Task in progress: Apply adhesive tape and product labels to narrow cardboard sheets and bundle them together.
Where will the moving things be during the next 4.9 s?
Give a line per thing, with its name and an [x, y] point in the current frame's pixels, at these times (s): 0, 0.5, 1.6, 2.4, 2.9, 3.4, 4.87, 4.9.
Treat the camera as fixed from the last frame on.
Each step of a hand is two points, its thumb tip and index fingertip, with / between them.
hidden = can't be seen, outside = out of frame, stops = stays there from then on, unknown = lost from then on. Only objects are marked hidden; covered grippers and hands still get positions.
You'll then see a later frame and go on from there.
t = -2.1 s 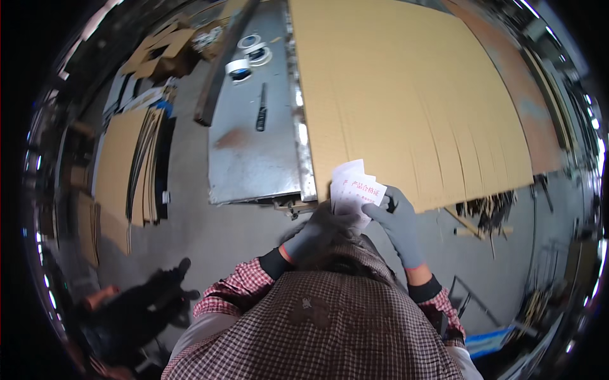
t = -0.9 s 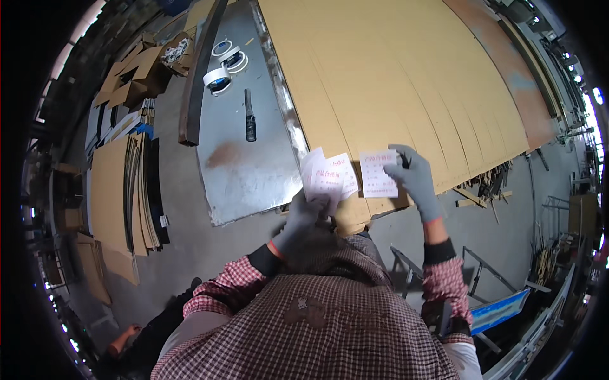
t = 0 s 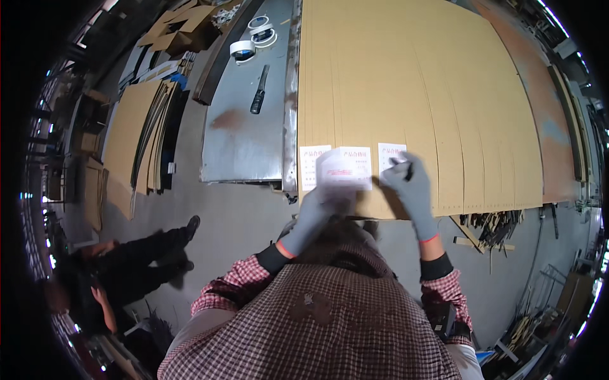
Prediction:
stack of white product labels: [337, 176] [358, 188] [328, 191] [332, 193] [374, 207] [412, 175] [507, 176] [511, 179]
white product label: hidden [376, 195] [423, 168] stops
white product label: hidden hidden [360, 193] [452, 166] stops
white product label: hidden hidden hidden hidden hidden [436, 193] [492, 172] [492, 172]
left hand: [342, 201]/[345, 194] [369, 214]/[372, 204] [343, 209]/[343, 199] [337, 205]/[336, 193] [381, 220]/[380, 212] [416, 196]/[414, 196] [503, 189]/[496, 183] [507, 192]/[499, 186]
right hand: [386, 172]/[400, 156] [383, 200]/[377, 183] [369, 198]/[370, 179] [452, 158]/[455, 147] [485, 168]/[485, 154] [450, 194]/[446, 185] [518, 170]/[522, 157] [521, 175]/[521, 162]

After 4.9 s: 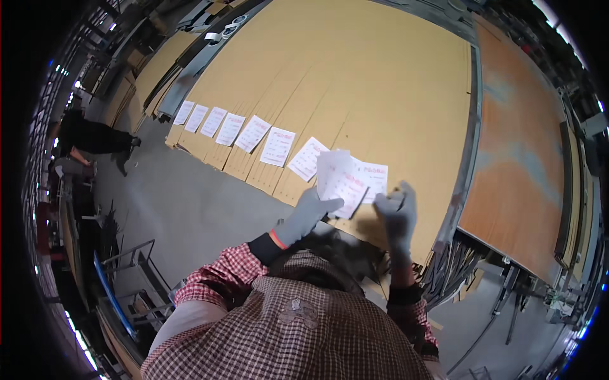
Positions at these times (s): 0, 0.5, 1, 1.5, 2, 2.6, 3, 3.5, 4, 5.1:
stack of white product labels: [341, 182] [354, 189] [350, 195] [260, 162] [150, 154] [181, 96] stops
white adhesive tape roll: [213, 39] [213, 39] [213, 39] [213, 39] [213, 39] [213, 39] [213, 39] [221, 41] [194, 34] [101, 254]
left hand: [338, 202]/[339, 194] [349, 205]/[352, 200] [345, 207]/[348, 202] [264, 172]/[280, 178] [154, 159]/[164, 156] [180, 95]/[177, 95] [189, 80]/[191, 75] [230, 50]/[233, 48] [201, 35]/[206, 36] [114, 251]/[119, 251]
right hand: [380, 194]/[399, 182] [423, 207]/[427, 200] [369, 213]/[368, 206] [465, 191]/[463, 187] [465, 184]/[468, 183] [321, 158]/[341, 155] [197, 160]/[210, 152] [152, 166]/[157, 167] [134, 165]/[140, 168] [111, 259]/[116, 270]

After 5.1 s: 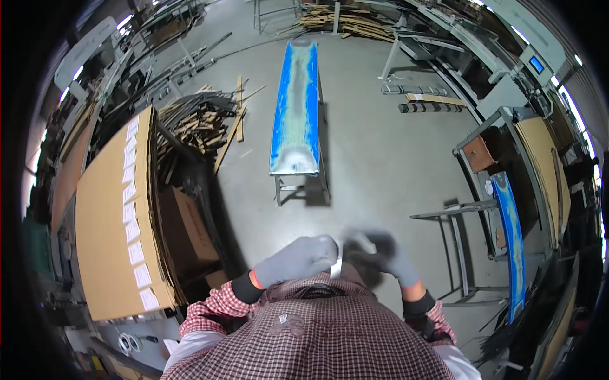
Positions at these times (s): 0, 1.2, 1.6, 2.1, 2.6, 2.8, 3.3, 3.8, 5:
white product label: [148, 300] [148, 300] [148, 300] [148, 300] [148, 300] [148, 300] [148, 300] [176, 293] [167, 308]
white adhesive tape roll: [338, 260] hidden hidden [226, 239] [133, 259] [132, 274] [215, 239] hidden [175, 305]
blue-topped metal trestle: [297, 106] [267, 206] [261, 256] [251, 268] [200, 298] stops
bundle of narrow cardboard strips: [119, 306] [119, 306] [119, 306] [119, 306] [119, 306] [119, 306] [140, 303] [151, 303] [137, 330]
left hand: [333, 260]/[328, 257] [254, 292]/[261, 291] [225, 295]/[234, 298] [167, 292]/[173, 285] [173, 295]/[179, 287] [171, 295]/[178, 288] [170, 295]/[177, 286] [201, 282]/[207, 273] [203, 301]/[183, 301]
right hand: [352, 252]/[353, 229] [249, 193]/[252, 190] [294, 201]/[297, 198] [231, 236]/[237, 233] [155, 259]/[150, 262] [150, 272]/[147, 274] [221, 234]/[226, 237] [187, 239]/[195, 240] [194, 283]/[198, 299]

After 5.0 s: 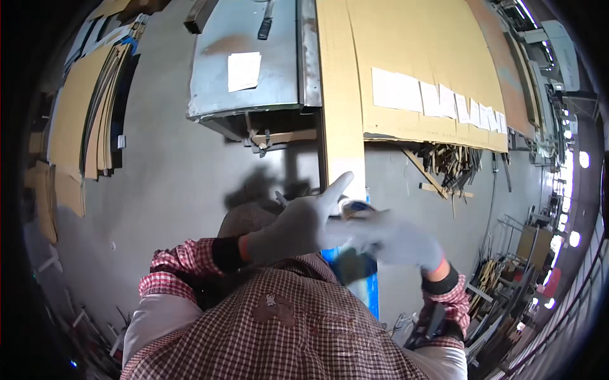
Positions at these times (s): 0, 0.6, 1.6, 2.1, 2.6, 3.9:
white product label: [345, 166] [345, 166] [345, 166] [345, 166] [347, 279] [349, 277]
white adhesive tape roll: [357, 213] hidden [370, 200] hidden hidden [375, 193]
bundle of narrow cardboard strips: [341, 100] [341, 100] [341, 100] [341, 100] [343, 144] [342, 141]
left hand: [340, 237]/[340, 181] [320, 195]/[317, 193] [351, 202]/[349, 195] [360, 185]/[359, 167] [346, 190]/[315, 159] [352, 199]/[356, 190]
right hand: [368, 240]/[343, 226] [343, 182]/[339, 171] [367, 209]/[376, 191] [378, 178]/[379, 176] [370, 186]/[366, 183] [356, 199]/[376, 180]

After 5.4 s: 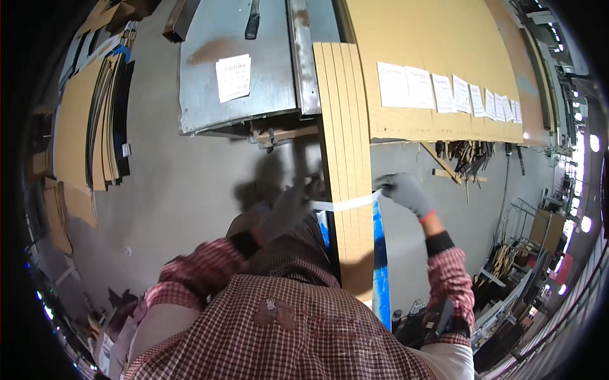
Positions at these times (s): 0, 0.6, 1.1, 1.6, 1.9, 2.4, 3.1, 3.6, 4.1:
white adhesive tape roll: [383, 187] [299, 205] [380, 193] [380, 201] [386, 184] [387, 213] [314, 199] [388, 209] hidden
bundle of narrow cardboard strips: [348, 180] [348, 177] [350, 183] [357, 222] [358, 241] [357, 237] [356, 249] [361, 256] [361, 256]
left hand: [323, 205]/[321, 182] [318, 220]/[325, 215] [361, 213]/[365, 193] [350, 225]/[334, 191] [354, 227]/[335, 201] [320, 222]/[319, 183] [321, 205]/[321, 199] [366, 216]/[365, 208] [367, 219]/[374, 203]
right hand: [371, 195]/[367, 186] [335, 214]/[367, 186] [377, 202]/[377, 194] [379, 207]/[378, 205] [374, 196]/[375, 195] [382, 214]/[366, 203] [338, 219]/[371, 187] [381, 223]/[384, 206] [405, 195]/[406, 194]

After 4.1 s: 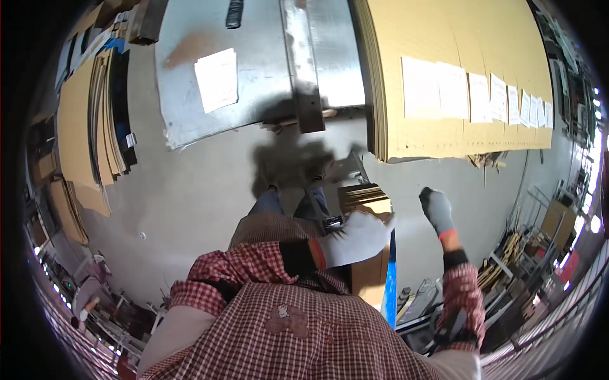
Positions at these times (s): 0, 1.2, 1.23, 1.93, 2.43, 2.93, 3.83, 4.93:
white adhesive tape roll: hidden hidden hidden hidden hidden hidden [415, 232] [381, 246]
bundle of narrow cardboard strips: [369, 261] [390, 270] [390, 270] [364, 246] [361, 250] [362, 249] [354, 231] [355, 244]
left hand: [377, 235]/[386, 218] [384, 290]/[400, 253] [385, 289]/[401, 254] [352, 228]/[342, 208] [344, 205]/[331, 197] [339, 195]/[325, 197] [302, 181]/[297, 159] [336, 190]/[332, 178]
right hand: [421, 199]/[422, 198] [398, 277]/[385, 257] [398, 277]/[385, 257] [398, 254]/[397, 255] [370, 213]/[376, 211] [364, 212]/[373, 212] [409, 235]/[418, 222] [346, 254]/[359, 240]

